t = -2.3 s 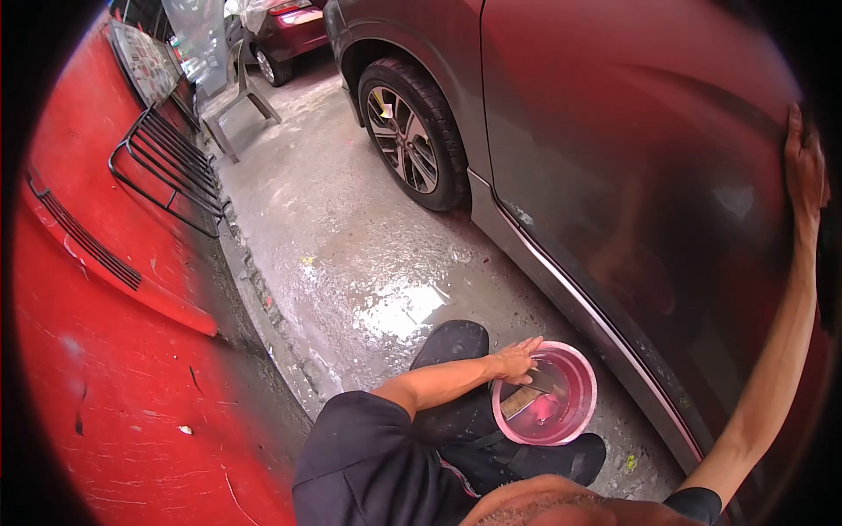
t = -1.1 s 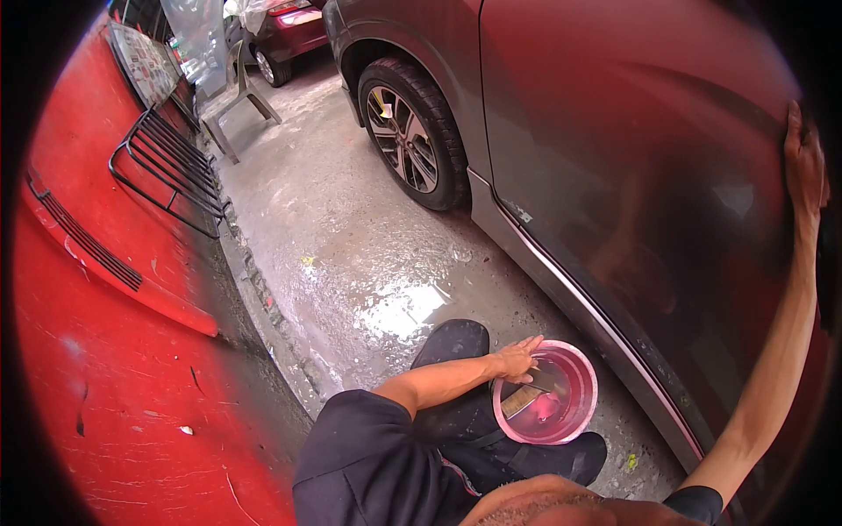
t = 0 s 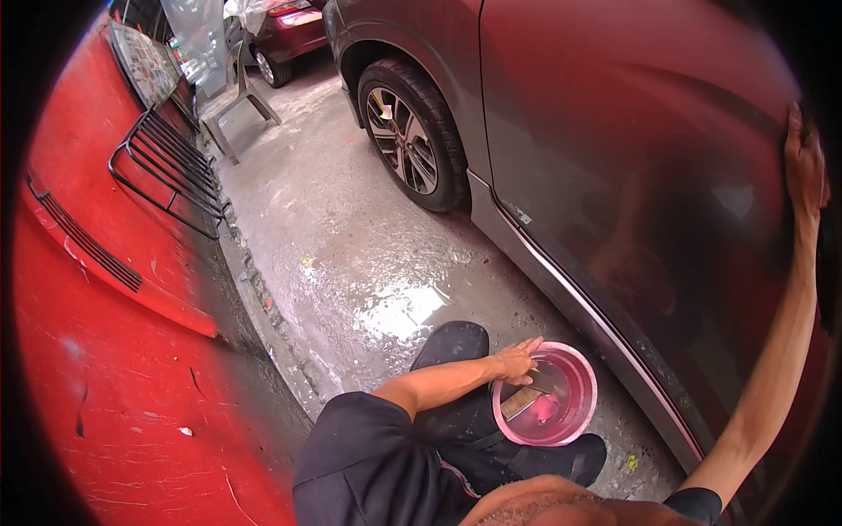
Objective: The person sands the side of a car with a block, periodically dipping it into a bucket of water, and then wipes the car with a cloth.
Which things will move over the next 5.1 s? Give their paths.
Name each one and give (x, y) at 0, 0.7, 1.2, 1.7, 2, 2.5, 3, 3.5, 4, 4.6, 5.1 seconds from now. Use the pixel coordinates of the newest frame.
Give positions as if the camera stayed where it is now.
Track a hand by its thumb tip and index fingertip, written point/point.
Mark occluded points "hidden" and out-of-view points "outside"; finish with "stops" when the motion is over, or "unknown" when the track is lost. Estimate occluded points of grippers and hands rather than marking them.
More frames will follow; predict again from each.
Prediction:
dark sanding block wrapped in sandpaper: (797, 142) (797, 142) (798, 143) (798, 144) (785, 172) (753, 220) (537, 401) (538, 408) (535, 405) (541, 407) (546, 408)

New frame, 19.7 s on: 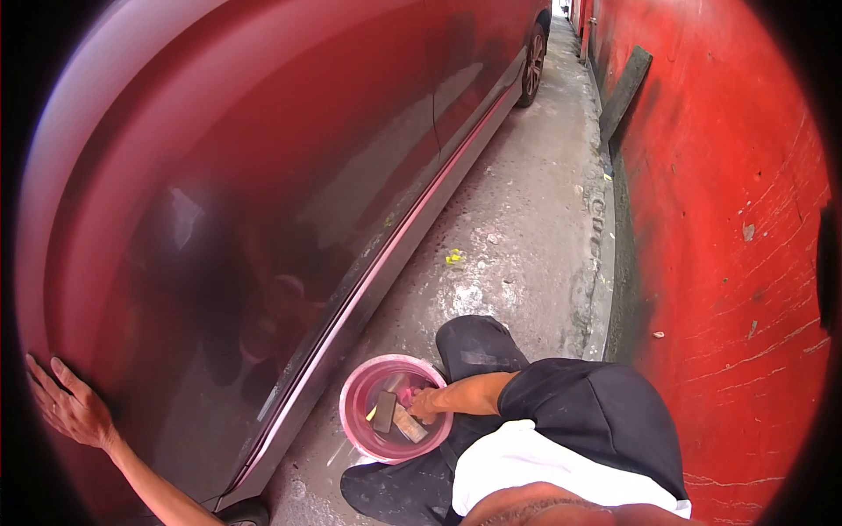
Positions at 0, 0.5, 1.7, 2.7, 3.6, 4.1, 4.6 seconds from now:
dark sanding block wrapped in sandpaper: (405, 393) (405, 393) (402, 402) (405, 52) (336, 18) outside (386, 9)
right hand: (429, 420)/(414, 412) (429, 418)/(415, 411) (410, 409)/(401, 403) (374, 37)/(396, 25) (291, 58)/(297, 22) outside (361, 7)/outside

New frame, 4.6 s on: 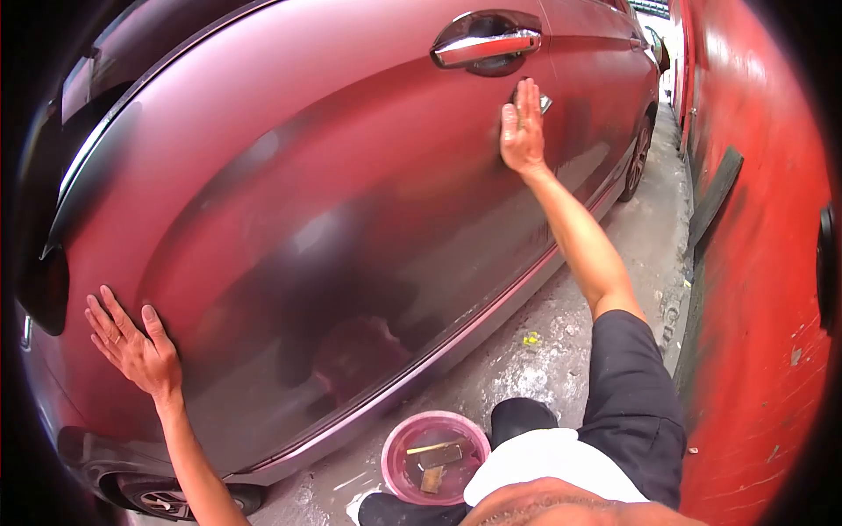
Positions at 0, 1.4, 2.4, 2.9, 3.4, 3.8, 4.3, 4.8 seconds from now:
dark sanding block wrapped in sandpaper: (530, 107) (415, 342) hidden hidden (353, 102) (347, 100) (345, 102) (347, 112)
left hand: (140, 305)/(103, 282) (149, 304)/(110, 281) (451, 454)/(448, 452) (468, 461)/(473, 463) (213, 175)/(199, 153) (106, 287)/(78, 252) (122, 393)/(98, 403) (335, 251)/(296, 217)
right hand: (510, 98)/(527, 76) (395, 362)/(409, 326) (344, 117)/(337, 91) (333, 108)/(339, 63) (314, 113)/(334, 57) (315, 114)/(331, 59) (311, 118)/(328, 61) (314, 119)/(326, 67)

